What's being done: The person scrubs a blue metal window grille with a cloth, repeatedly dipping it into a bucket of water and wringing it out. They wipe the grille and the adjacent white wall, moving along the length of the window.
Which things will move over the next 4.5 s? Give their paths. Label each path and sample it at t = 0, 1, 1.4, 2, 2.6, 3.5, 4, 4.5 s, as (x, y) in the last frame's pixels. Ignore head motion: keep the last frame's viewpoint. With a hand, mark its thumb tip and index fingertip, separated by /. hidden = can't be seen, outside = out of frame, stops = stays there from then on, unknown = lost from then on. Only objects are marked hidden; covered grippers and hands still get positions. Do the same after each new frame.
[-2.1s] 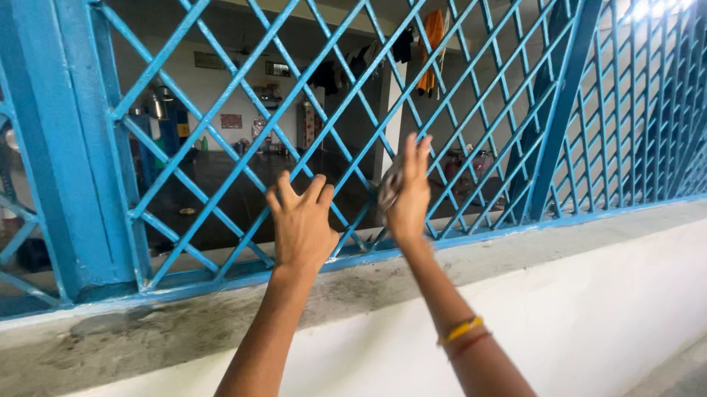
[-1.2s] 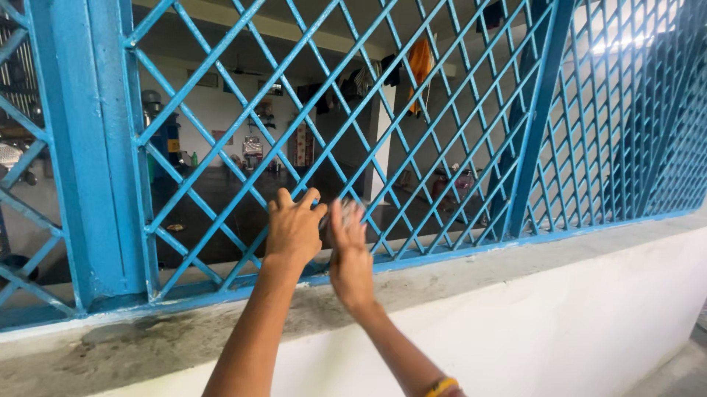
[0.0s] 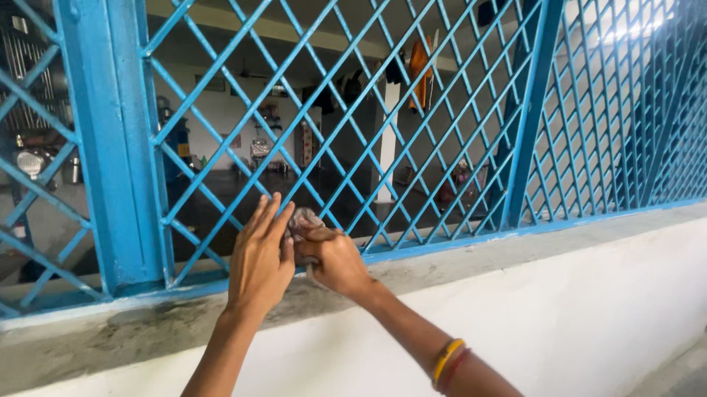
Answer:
grey-brown cloth: (304, 227) (393, 169) (455, 88) (428, 157) (377, 188) (425, 180) (502, 84) (455, 184)
left hand: (285, 240)/(287, 204) (394, 149)/(375, 125) (394, 156)/(376, 125) (362, 188)/(369, 128) (363, 191)/(370, 130) (392, 199)/(413, 156) (408, 213)/(430, 157) (437, 198)/(462, 139)
right hand: (313, 262)/(289, 241) (400, 209)/(391, 182) (442, 111)/(448, 86) (428, 192)/(423, 147) (374, 221)/(365, 186) (416, 212)/(424, 164) (496, 101)/(498, 68) (460, 197)/(449, 183)

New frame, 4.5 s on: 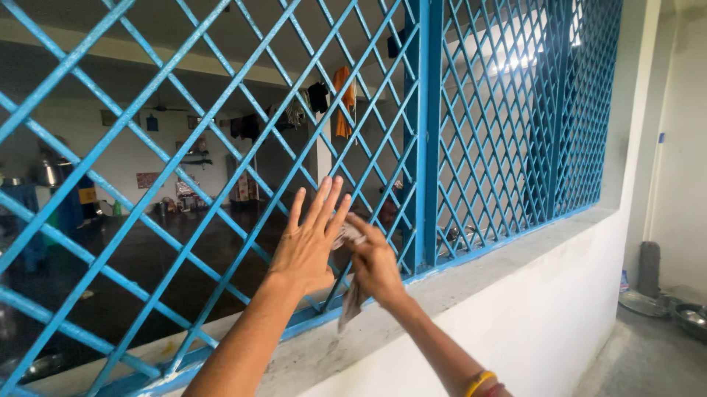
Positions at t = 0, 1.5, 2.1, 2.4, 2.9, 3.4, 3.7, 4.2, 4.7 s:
grey-brown cloth: (350, 240) (380, 263) (436, 208) (453, 265) (441, 244) (429, 188) (412, 261) (412, 212) (448, 209)
left hand: (326, 262)/(344, 191) (344, 294)/(347, 206) (350, 306)/(355, 207) (346, 304)/(352, 206) (346, 304)/(352, 204) (345, 306)/(348, 205) (337, 312)/(342, 208) (339, 310)/(344, 209) (335, 307)/(341, 204)
right hand: (358, 255)/(342, 240) (388, 294)/(371, 256) (429, 240)/(426, 215) (459, 251)/(455, 242) (437, 267)/(430, 246) (436, 219)/(419, 190) (416, 289)/(402, 264) (411, 241)/(398, 203) (437, 237)/(431, 204)

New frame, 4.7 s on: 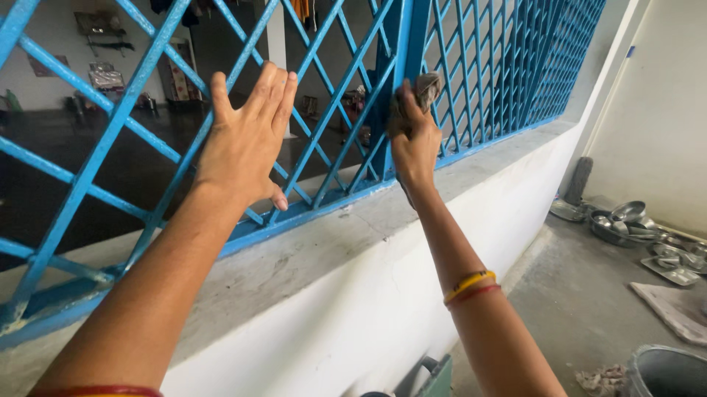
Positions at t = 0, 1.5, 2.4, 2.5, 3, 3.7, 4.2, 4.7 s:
grey-brown cloth: (420, 97) (398, 129) (383, 193) (358, 200) (349, 202) (383, 187) (381, 188) (350, 221)
left hand: (285, 205)/(289, 74) (245, 228)/(262, 146) (240, 243)/(253, 166) (243, 244)/(254, 166) (247, 219)/(238, 169) (248, 224)/(238, 178) (246, 229)/(240, 184) (242, 230)/(236, 184)
right hand: (404, 130)/(401, 89) (367, 154)/(370, 128) (379, 194)/(396, 183) (373, 186)/(363, 191) (361, 224)/(348, 217) (386, 210)/(389, 208) (383, 201)/(379, 197) (367, 249)/(365, 256)

